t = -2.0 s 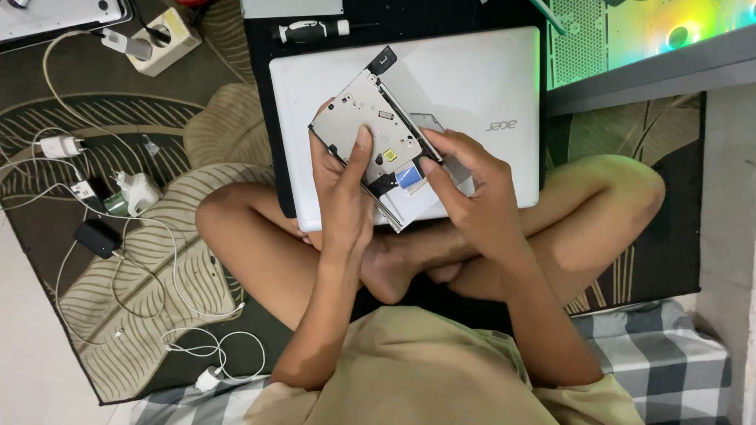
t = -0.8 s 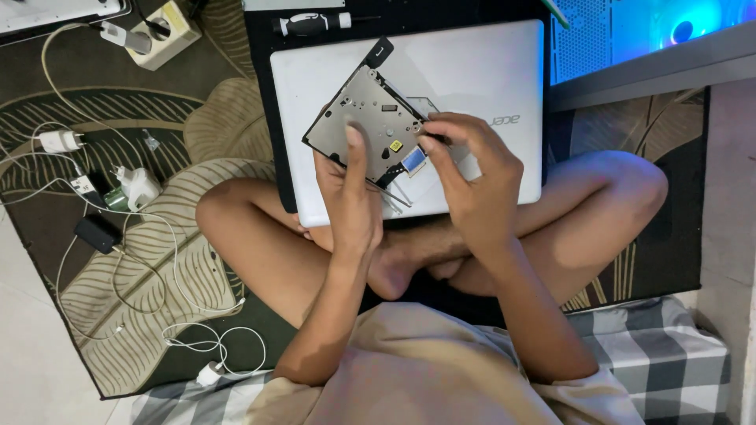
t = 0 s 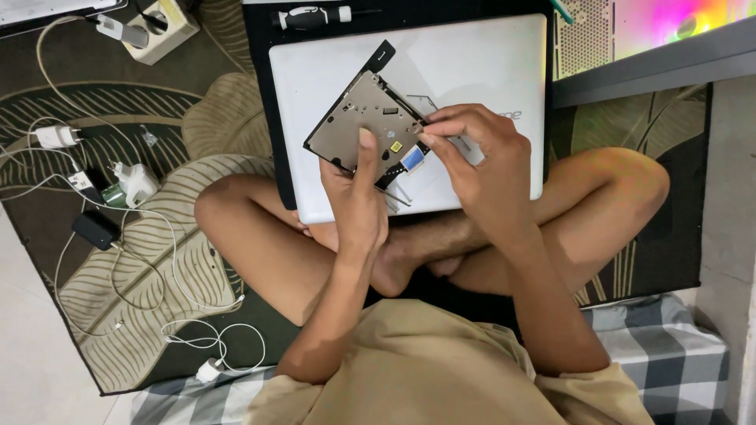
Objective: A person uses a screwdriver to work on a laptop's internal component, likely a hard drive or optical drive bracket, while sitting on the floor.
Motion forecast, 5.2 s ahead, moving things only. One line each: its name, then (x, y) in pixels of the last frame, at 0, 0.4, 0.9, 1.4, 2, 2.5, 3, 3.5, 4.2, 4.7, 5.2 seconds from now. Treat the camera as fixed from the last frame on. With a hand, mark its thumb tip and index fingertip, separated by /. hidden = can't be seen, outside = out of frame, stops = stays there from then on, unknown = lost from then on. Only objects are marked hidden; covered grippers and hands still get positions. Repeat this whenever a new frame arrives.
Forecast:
optical drive mechanism with blue ribbon cable: (367, 125) (368, 125) (372, 118) (377, 117) (429, 140) (469, 109) (449, 94) (431, 99) (432, 110) (468, 91) (452, 89)
silver drive cover with yellow label: (416, 179) (416, 179) (416, 179) (416, 179) (416, 179) (403, 151) (409, 168) (420, 195) (409, 194) (400, 171) (376, 157)
left hand: (366, 130)/(350, 117) (368, 121)/(346, 109) (373, 123)/(350, 107) (398, 131)/(360, 103) (432, 181)/(419, 123) (378, 188)/(384, 184) (382, 196)/(382, 188) (370, 193)/(375, 186) (359, 173)/(366, 159) (364, 162)/(364, 136) (368, 153)/(348, 113)
right hand: (419, 133)/(424, 132) (425, 133)/(449, 107) (445, 130)/(425, 113) (439, 134)/(428, 110) (457, 145)/(462, 127) (486, 132)/(486, 121) (480, 114)/(477, 92) (467, 115)/(448, 102) (459, 137)/(453, 121) (473, 126)/(491, 108) (478, 144)/(486, 109)

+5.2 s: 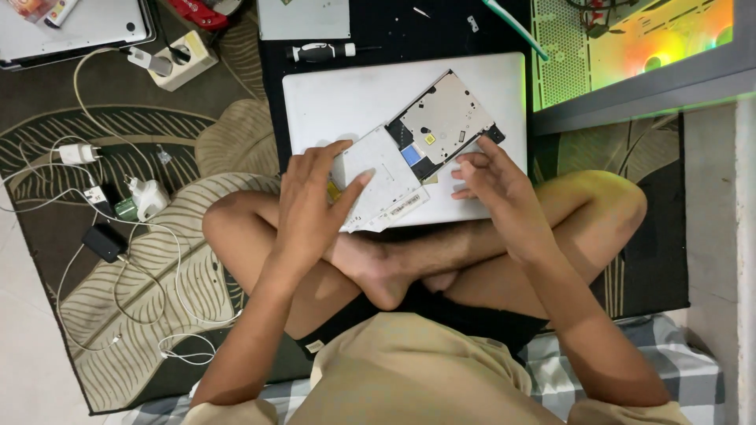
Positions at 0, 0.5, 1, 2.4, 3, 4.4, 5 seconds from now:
optical drive mechanism with blue ribbon cable: (444, 122) (437, 124) (445, 149) (449, 146) (444, 151) (438, 161) (440, 161)
silver drive cover with yellow label: (376, 179) (380, 178) (355, 174) (352, 178) (349, 173) (341, 171) (342, 166)
left hand: (369, 177)/(350, 141) (399, 214)/(374, 137) (397, 203)/(393, 149) (433, 156)/(425, 121) (431, 193)/(420, 136) (421, 199)/(412, 143) (421, 200)/(415, 134)
right hand: (468, 170)/(475, 139) (461, 154)/(465, 122) (457, 182)/(464, 162) unknown

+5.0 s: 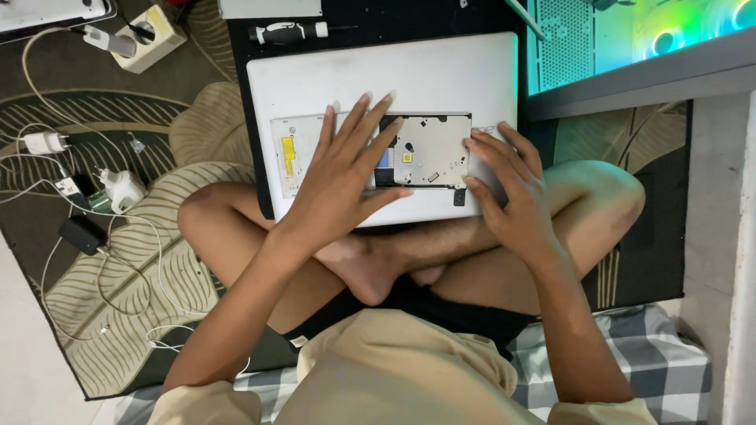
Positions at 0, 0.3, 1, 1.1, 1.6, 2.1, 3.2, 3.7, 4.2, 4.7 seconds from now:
black and white screwdriver: (288, 32) (288, 32) (288, 32) (288, 32) (288, 32) (283, 25) (468, 260) (559, 248) stops
left hand: (409, 194)/(402, 122) (403, 160)/(397, 111) (405, 153)/(402, 115) (405, 152)/(403, 115) (403, 132)/(400, 117) (335, 66)/(340, 41) (461, 277)/(453, 243) outside outside outside
right hand: (462, 179)/(467, 141) (453, 191)/(475, 137) (452, 192)/(466, 142) (453, 191)/(467, 141) (453, 188)/(468, 138) (458, 187)/(469, 136) (486, 266)/(484, 235) (581, 237)/(558, 226) (577, 226)/(556, 218) (578, 231)/(555, 223)

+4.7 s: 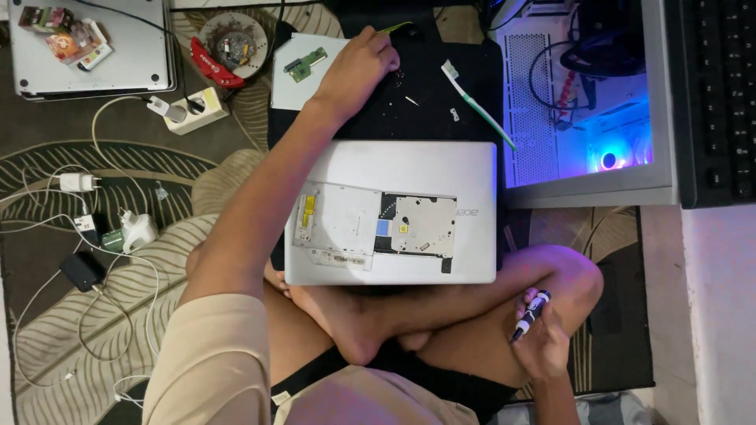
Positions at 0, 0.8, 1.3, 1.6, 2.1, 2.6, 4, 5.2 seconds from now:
black and white screwdriver: (530, 314) (518, 288) (494, 356) (479, 338) (472, 333) (487, 321) (492, 302) (490, 254)
left hand: (390, 65)/(390, 63) (395, 242)/(409, 245) (401, 304)/(406, 308) (402, 310)/(405, 308) (401, 314)/(404, 314) (405, 317)/(405, 320) (413, 305)/(414, 299) (423, 241)/(428, 200)
right hand: (549, 305)/(529, 296) (527, 295)/(546, 258) (584, 379)/(456, 323) (466, 332)/(478, 328) (454, 322)/(534, 331) (462, 318)/(555, 307) (463, 306)/(550, 296) (474, 266)/(519, 249)

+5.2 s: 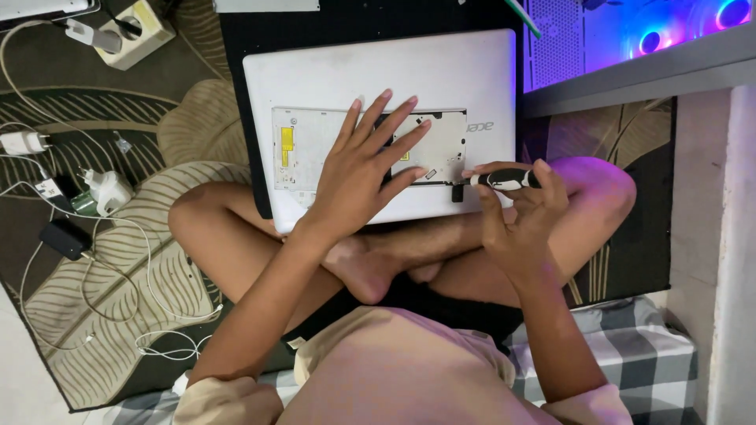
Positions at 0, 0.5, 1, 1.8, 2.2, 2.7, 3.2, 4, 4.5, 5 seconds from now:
black and white screwdriver: (508, 179) (491, 187) (490, 186) (484, 185) stops
left hand: (427, 170)/(431, 119) (435, 196)/(430, 122) stops
right hand: (486, 193)/(542, 170) (467, 189)/(509, 175) (466, 191)/(508, 176) (460, 192)/(501, 171) (463, 192)/(492, 171) (474, 192)/(501, 168) (464, 192)/(499, 178) (479, 192)/(486, 168) (476, 191)/(490, 175) (477, 191)/(490, 173)

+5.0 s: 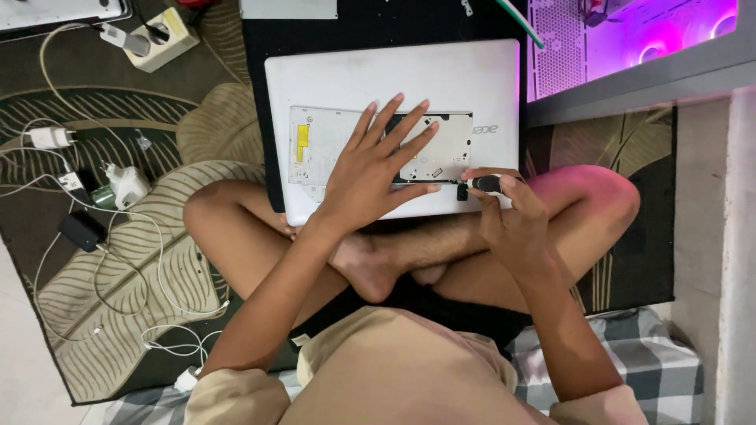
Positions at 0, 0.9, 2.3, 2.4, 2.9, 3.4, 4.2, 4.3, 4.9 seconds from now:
black and white screwdriver: (489, 183) outside (485, 121) (482, 122) (492, 129) (478, 133) (475, 143) (494, 136) (532, 126)
left hand: (442, 189)/(438, 122) (439, 184)/(436, 120) (418, 162)/(422, 146) (417, 160)/(422, 150) (416, 160)/(411, 154) (415, 164)/(406, 159) (416, 166)/(409, 158) (421, 170)/(413, 149) (430, 164)/(425, 125)
right hand: (483, 191)/(496, 171) outside (466, 138)/(527, 97) (466, 138)/(525, 98) (474, 139)/(544, 99) (453, 149)/(520, 104) (446, 159)/(522, 126) (476, 148)/(556, 116) (511, 143)/(580, 101)

